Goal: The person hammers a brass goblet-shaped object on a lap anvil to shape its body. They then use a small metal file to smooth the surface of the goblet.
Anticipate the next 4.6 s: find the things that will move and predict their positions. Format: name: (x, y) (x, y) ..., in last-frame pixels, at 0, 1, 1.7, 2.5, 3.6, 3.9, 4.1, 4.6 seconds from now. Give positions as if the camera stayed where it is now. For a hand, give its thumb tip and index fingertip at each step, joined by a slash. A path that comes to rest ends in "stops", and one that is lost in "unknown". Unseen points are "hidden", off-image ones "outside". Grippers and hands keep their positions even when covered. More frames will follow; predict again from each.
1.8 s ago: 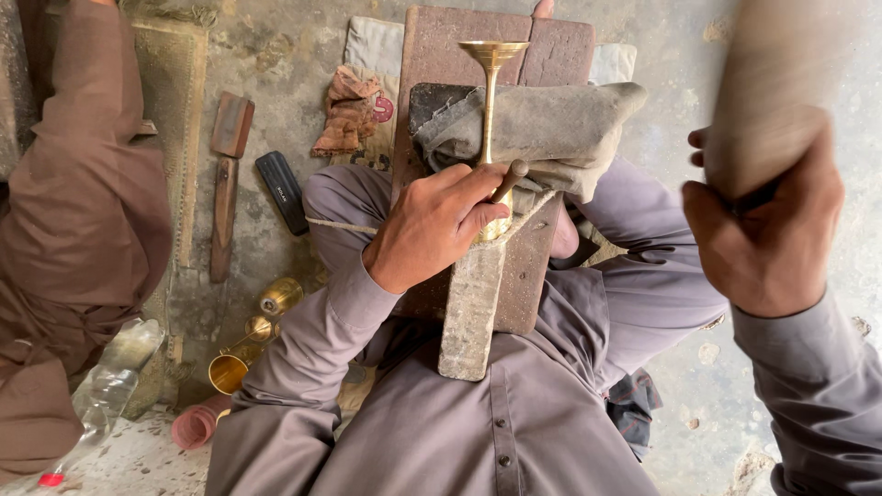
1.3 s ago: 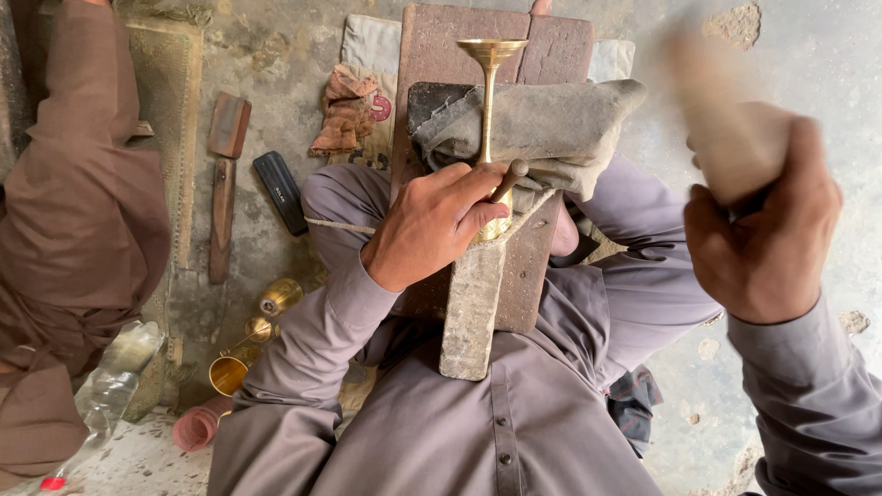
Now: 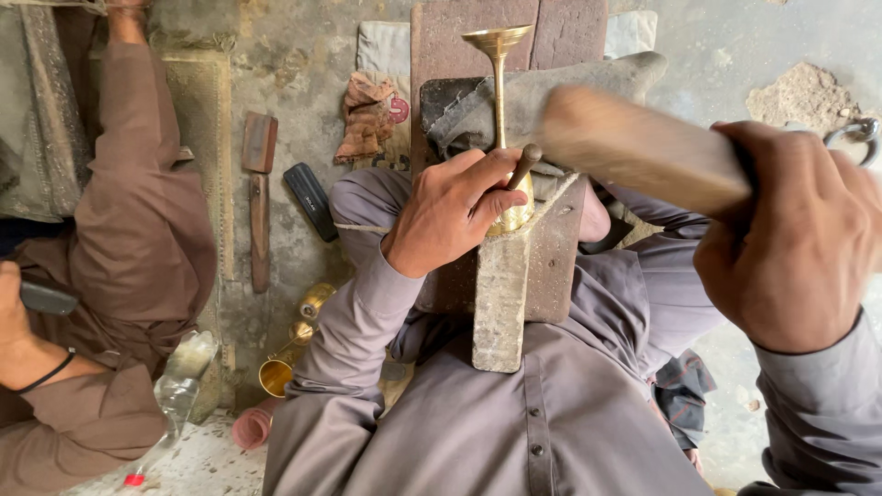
wooden mallet bar: (696, 168) (597, 69) (560, 76) (535, 83) (587, 126) (582, 97) (591, 102) (587, 108)
small metal chisel: (521, 169) (473, 159) (467, 156) (471, 161) (483, 179) stops
left hand: (527, 199)/(523, 156) (495, 190)/(477, 161) (487, 191)/(469, 155) (486, 199)/(472, 160) (497, 204)/(479, 182) (498, 207)/(489, 167) stops
right hand: (745, 197)/(735, 153) (594, 120)/(622, 65) (574, 99)/(584, 69) (591, 92)/(592, 65) (619, 130)/(618, 109) (592, 143)/(607, 100) (616, 135)/(621, 96) (622, 142)/(625, 97)

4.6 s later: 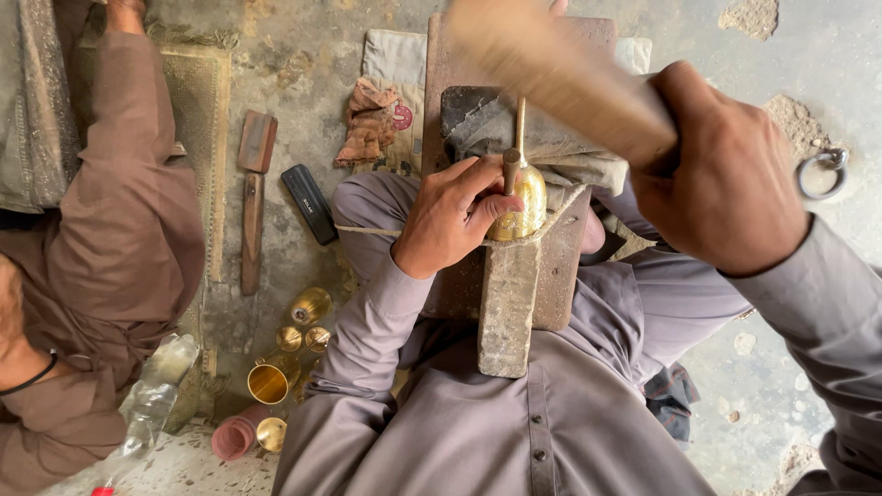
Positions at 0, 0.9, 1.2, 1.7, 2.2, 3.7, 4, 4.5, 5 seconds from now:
wooden mallet bar: (617, 110) (616, 99) (632, 132) (630, 114) (617, 103) (638, 155) (632, 153) (608, 147) (611, 162)
small metal chisel: (510, 174) (505, 174) (506, 176) (500, 176) (506, 177) (503, 199) stops
left hand: (522, 202)/(514, 164) (524, 200)/(509, 172) (525, 201)/(506, 176) (521, 200)/(503, 183) (520, 202)/(507, 176) (519, 216)/(500, 191) (510, 215)/(493, 190) (510, 222)/(503, 182) (508, 220)/(498, 197)
right hand: (648, 143)/(655, 100) (642, 138)/(652, 101) (673, 131)/(681, 115) (648, 132)/(659, 89) (635, 132)/(635, 107) (676, 153)/(668, 130) (676, 168)/(668, 130) (646, 169)/(651, 126) (634, 161)/(647, 131)

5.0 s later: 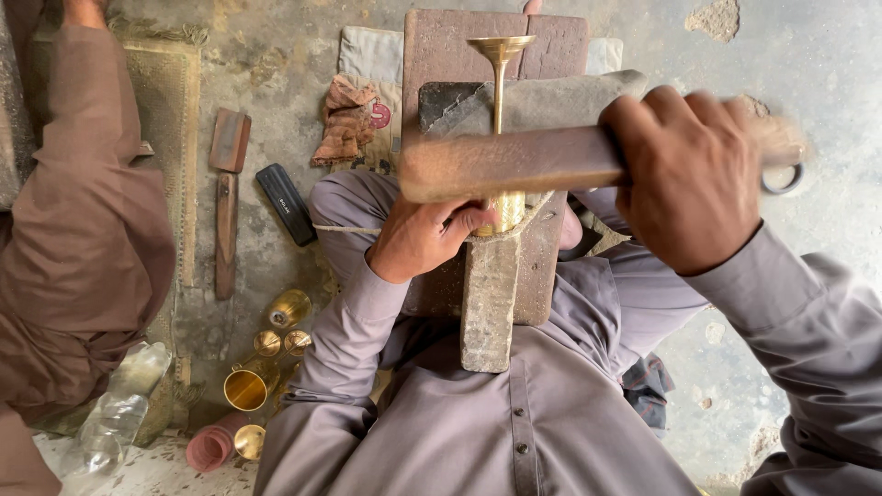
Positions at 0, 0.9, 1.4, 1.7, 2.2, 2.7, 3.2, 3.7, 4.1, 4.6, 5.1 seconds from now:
wooden mallet bar: (593, 157) (594, 132) (576, 149) (606, 175) (637, 141) (633, 183) (652, 160) (658, 167) (696, 203) (709, 240) (645, 264)
small metal chisel: (486, 194) (483, 198) (479, 195) (481, 201) (482, 185) (486, 186) (490, 187) (494, 185) (530, 188) (547, 203) (543, 226)
left hand: (494, 216)/(484, 194) (492, 218)/(483, 188) (489, 216)/(483, 186) (493, 218)/(482, 192) (494, 212)/(488, 178) (492, 209)/(485, 187) (506, 211)/(494, 184) (511, 210)/(499, 182) (530, 217)/(531, 176) (532, 221)/(554, 189) (516, 222)/(553, 216)
right hand: (615, 155)/(627, 126) (586, 168)/(623, 131) (590, 184)/(620, 142) (636, 171)/(657, 165) (612, 188)/(652, 127) (673, 194)/(656, 145) (687, 164)/(672, 112) (693, 186)/(688, 126) (661, 214)/(704, 210) (665, 236)/(701, 232) (663, 260)/(677, 249)

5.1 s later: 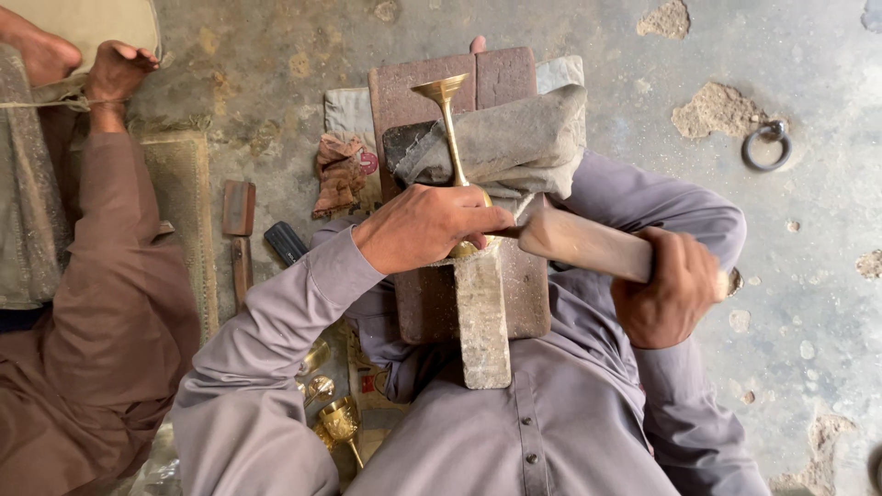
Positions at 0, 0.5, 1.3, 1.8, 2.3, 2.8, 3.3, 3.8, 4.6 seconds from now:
wooden mallet bar: (617, 254) (634, 222) (649, 235) (624, 235) (620, 253) (629, 260) (597, 211) (574, 190) (649, 225)
small metal chisel: (502, 231) (496, 215) (494, 217) (496, 226) (494, 234) (493, 234) (397, 226) (417, 234) (509, 205)
left hand: (478, 233)/(507, 221) (483, 230)/(500, 200) (471, 221)/(498, 206) (477, 222)/(506, 214) (480, 230)/(504, 225) (472, 239)/(496, 226) (421, 229)/(406, 214) (442, 235)/(436, 233) (512, 236)/(518, 178)
right hand: (635, 247)/(643, 233) (629, 237)/(652, 213) (630, 236)/(655, 217) (636, 236)/(651, 213) (636, 256)/(649, 236) (626, 270)/(652, 241) (590, 258)/(615, 199) (549, 153)/(513, 132) (663, 267)/(669, 205)

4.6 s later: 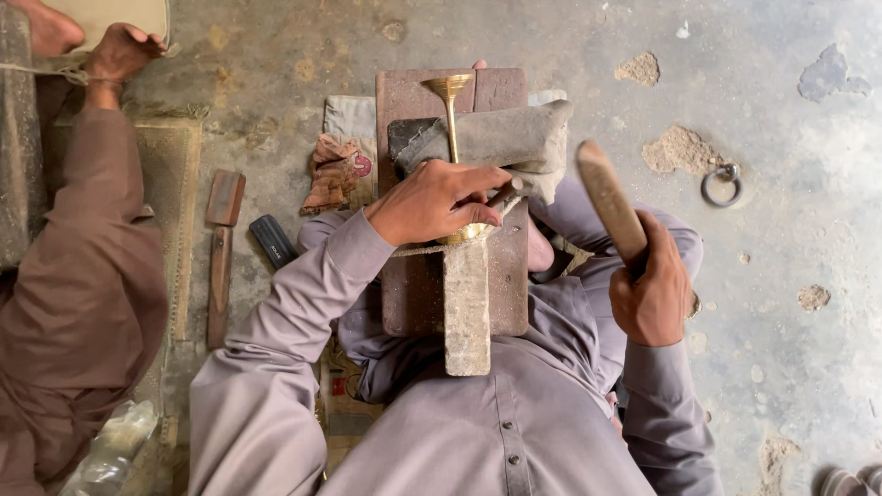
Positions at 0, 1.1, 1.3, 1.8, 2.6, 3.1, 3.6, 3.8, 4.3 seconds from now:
wooden mallet bar: (623, 229) (659, 253) (676, 226) (661, 245) (629, 232) (627, 246) (675, 218) (658, 226) (643, 213)
small metal chisel: (500, 196) (519, 200) (518, 191) (524, 206) (515, 194) (523, 205) (518, 193) (519, 199) (483, 188)
left hand: (501, 225)/(510, 173) (514, 228)/(527, 189) (518, 219)/(521, 178) (517, 231)/(536, 193) (518, 219)/(515, 184) (514, 229)/(533, 192) (518, 220)/(523, 179) (514, 223)/(525, 184) (495, 213)/(484, 170)
right hand: (634, 269)/(640, 211) (621, 270)/(670, 233) (634, 256)/(679, 221) (628, 274)/(672, 236) (645, 248)/(646, 207) (637, 267)/(655, 217) (635, 253)/(697, 220) (629, 258)/(667, 223) (663, 231)/(666, 180)

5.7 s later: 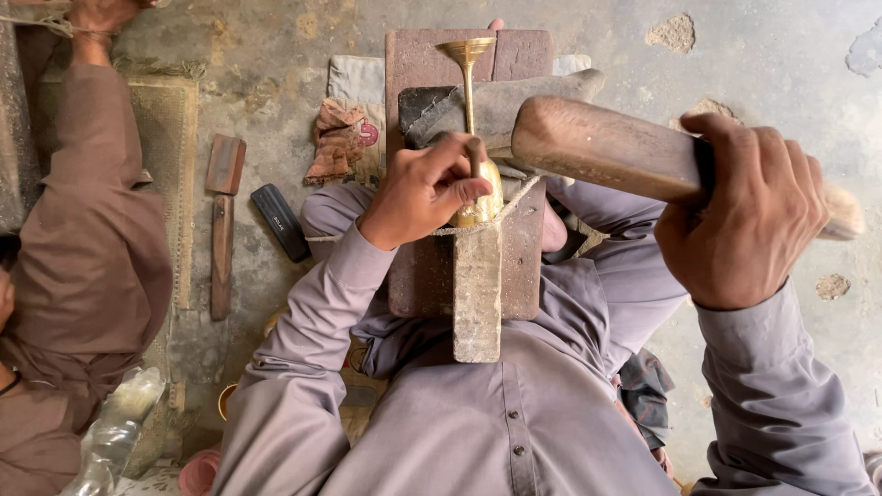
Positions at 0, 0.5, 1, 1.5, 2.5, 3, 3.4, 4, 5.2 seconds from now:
wooden mallet bar: (675, 165) (663, 148) (657, 141) (658, 187) (590, 281) (568, 311) (562, 286) (665, 168) (669, 128)
small metal chisel: (475, 165) (485, 166) (487, 164) (449, 152) (439, 172) (436, 132) (517, 125) (531, 133) (523, 138)
long-stemmed brass goblet: (470, 130) (470, 130) (470, 130) (470, 130) (492, 127) (510, 74) stops
left hand: (489, 189)/(482, 157) (500, 193)/(487, 154) (501, 192)/(485, 159) (463, 161)/(463, 156) (452, 192)/(441, 177) (455, 152)/(447, 132) (525, 158)/(518, 124) (530, 157)/(530, 123) (522, 168)/(517, 134)
right hand: (709, 189)/(699, 134) (687, 152)/(671, 114) (689, 158)/(677, 114) (690, 199)/(681, 169) (486, 187)/(501, 163) (587, 222)/(590, 226) (550, 303)/(571, 270) (673, 202)/(695, 154) (671, 171)/(682, 121)

